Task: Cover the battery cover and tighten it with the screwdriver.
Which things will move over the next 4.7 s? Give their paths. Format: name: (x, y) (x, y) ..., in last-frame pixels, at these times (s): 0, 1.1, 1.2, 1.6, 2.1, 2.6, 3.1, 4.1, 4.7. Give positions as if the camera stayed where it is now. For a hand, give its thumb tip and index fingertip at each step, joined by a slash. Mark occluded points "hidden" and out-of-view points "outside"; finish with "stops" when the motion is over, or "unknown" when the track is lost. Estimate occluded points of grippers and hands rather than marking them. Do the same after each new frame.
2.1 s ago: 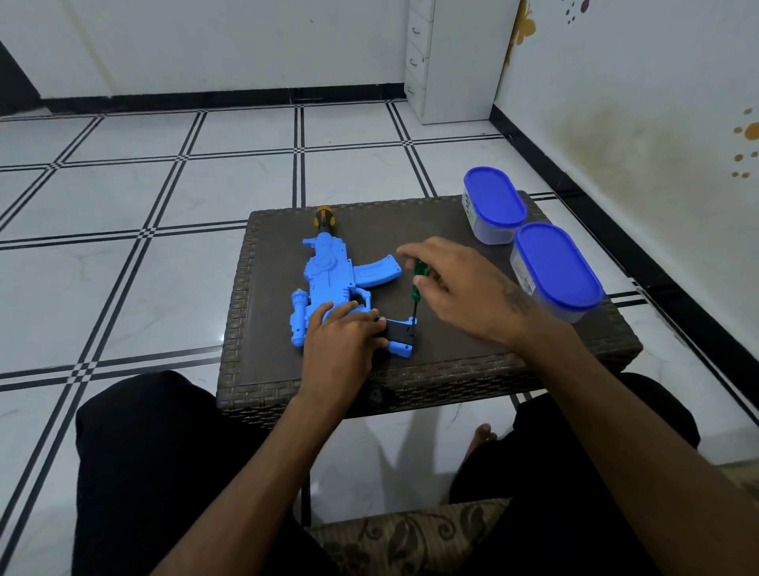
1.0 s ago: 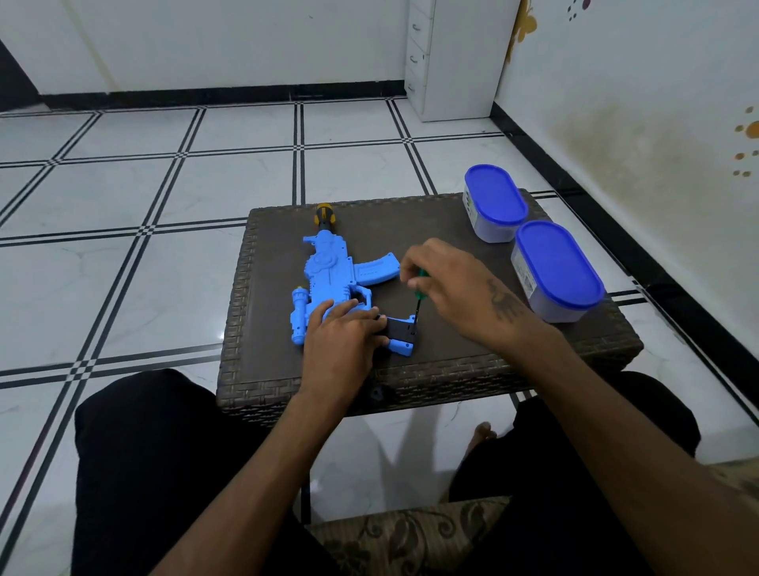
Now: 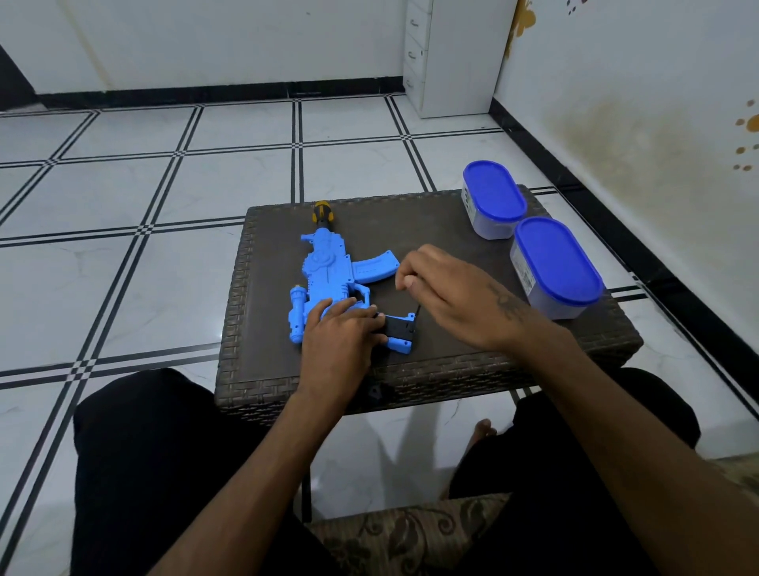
green-handled screwdriver: (419, 303) (420, 294) (417, 290) (417, 284) (418, 288) (412, 279) (416, 288) (415, 291) (459, 252)
left hand: (379, 338)/(380, 329) (379, 339)/(380, 327) (379, 340)/(380, 327) (379, 338)/(380, 330) (379, 339)/(380, 330) (380, 337)/(381, 326) (379, 336)/(380, 325) (379, 339)/(380, 327) (371, 356)/(330, 298)
right hand: (410, 280)/(402, 287) (431, 288)/(400, 286) (426, 290)/(403, 284) (394, 285)/(415, 275) (429, 279)/(408, 277) (391, 278)/(411, 267) (420, 282)/(405, 277) (419, 284)/(409, 285) (459, 252)/(461, 246)

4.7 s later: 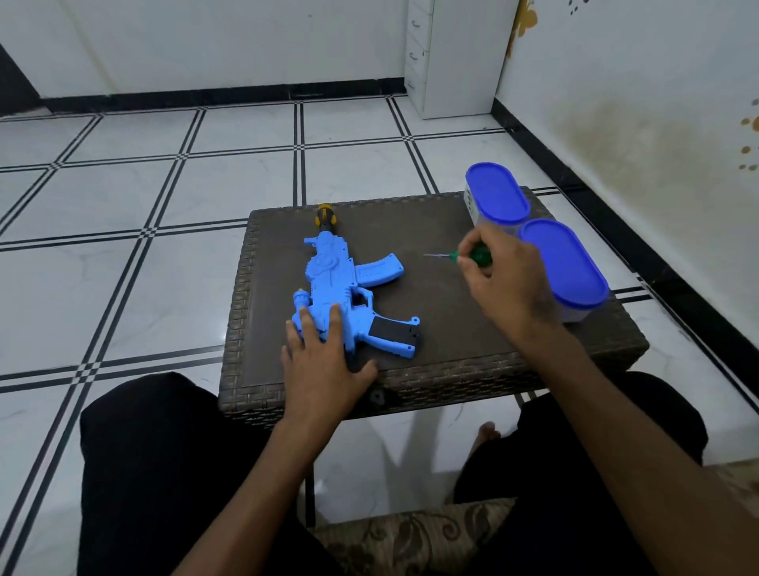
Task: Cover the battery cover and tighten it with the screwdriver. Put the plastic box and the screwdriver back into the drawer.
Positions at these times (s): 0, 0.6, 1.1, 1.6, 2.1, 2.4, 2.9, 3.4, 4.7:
blue toy gun: (334, 292) (381, 278) (380, 275) (375, 280) stops
green-handled screwdriver: (463, 255) (482, 292) (487, 288) (481, 255) (455, 257) (440, 252) (442, 264) (406, 252) (365, 256)
plastic box with blue lid: (563, 268) (563, 268) (563, 268) (563, 268) (563, 268) (555, 270) (544, 276) (466, 255) (421, 253)
plastic box with blue lid: (497, 198) (497, 198) (497, 198) (497, 198) (497, 198) (497, 198) (497, 198) (497, 198) (514, 251)
left hand: (374, 360)/(333, 302) (358, 341)/(366, 278) (347, 325)/(369, 268) (452, 258)/(457, 277) (456, 245)/(457, 252) (435, 251)/(450, 254) (465, 244)/(456, 264) (463, 239)/(441, 257) (409, 236)/(403, 254)
right hand: (463, 256)/(464, 250) (483, 302)/(486, 282) (488, 297)/(491, 280) (475, 269)/(493, 257) (520, 244)/(523, 241) (543, 256)/(588, 238) (551, 259)/(572, 281) (504, 239)/(487, 262) (535, 267)/(531, 269)

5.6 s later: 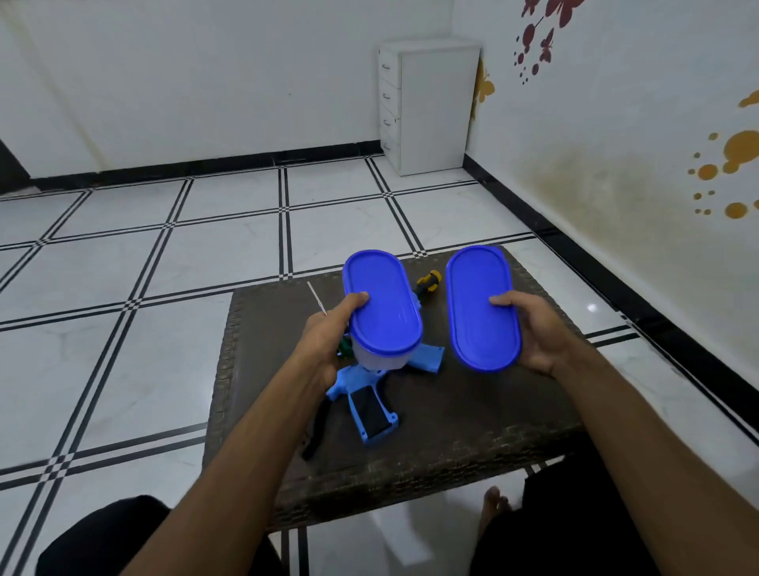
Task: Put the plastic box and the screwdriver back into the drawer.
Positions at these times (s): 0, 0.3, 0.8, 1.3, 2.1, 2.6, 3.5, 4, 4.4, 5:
green-handled screwdriver: (328, 318) (316, 260) (240, 168) (183, 85) outside outside outside outside outside outside
plastic box with blue lid: (383, 308) (359, 247) (296, 153) (256, 86) outside outside outside outside outside outside
plastic box with blue lid: (483, 308) (436, 254) (417, 164) (415, 68) outside outside outside outside outside (358, 17)
left hand: (370, 297)/(369, 311) (349, 240)/(350, 255) (281, 145)/(274, 169) (234, 64)/(225, 104) outside outside outside outside outside outside
right hand: (489, 306)/(472, 307) (446, 236)/(433, 244) (431, 135)/(420, 167) (444, 40)/(432, 86) outside outside outside outside outside (363, 14)/(364, 25)

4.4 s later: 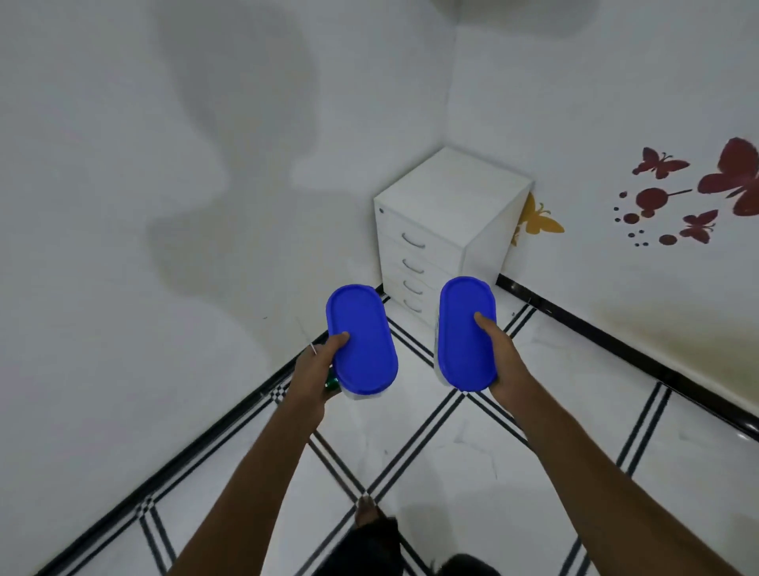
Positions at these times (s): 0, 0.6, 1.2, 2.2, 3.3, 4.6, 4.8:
green-handled screwdriver: (318, 357) (336, 218) (352, 227) (338, 232) (358, 221) (385, 223) (391, 238)
plastic box with blue lid: (362, 341) (361, 218) (373, 228) (357, 234) (376, 230) (384, 233) (384, 233)
plastic box with blue lid: (466, 334) (415, 244) (404, 245) (392, 242) (400, 245) (416, 245) (416, 245)
white cabinet drawer: (415, 240) (415, 240) (415, 240) (413, 235) (396, 251) stops
left hand: (350, 334)/(346, 346) (355, 211)/(355, 220) (367, 221)/(366, 230) (351, 229)/(353, 232) (375, 221)/(369, 230) (386, 223)/(382, 232) (396, 237)/(394, 240)
right hand: (472, 316)/(463, 325) (420, 233)/(418, 241) (405, 239)/(409, 245) (392, 235)/(398, 238) (405, 235)/(405, 245) (399, 243)/(404, 240) (386, 237)/(396, 237)

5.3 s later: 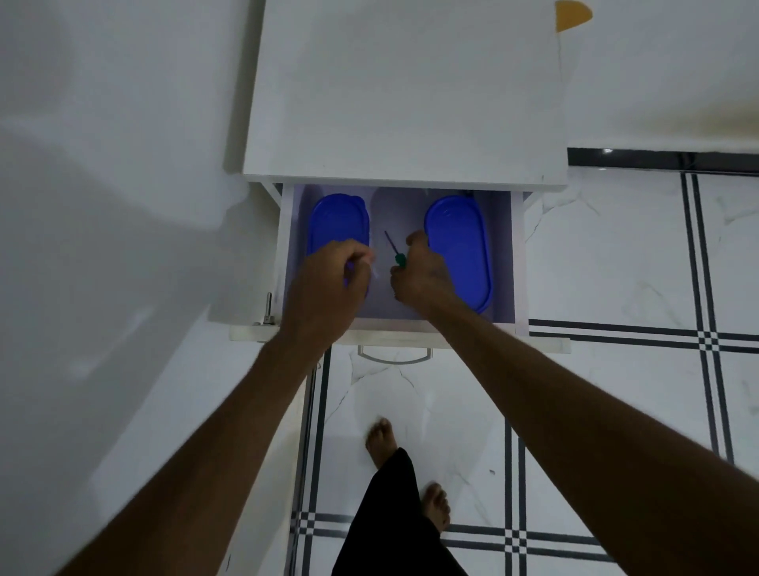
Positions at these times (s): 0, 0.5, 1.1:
white cabinet drawer: (401, 271) (403, 270) (400, 226)
left hand: (367, 254)/(369, 256) (340, 336)/(330, 324) (348, 244)/(334, 157)
right hand: (397, 272)/(409, 245) (388, 274)/(389, 253) (436, 253)/(435, 159)

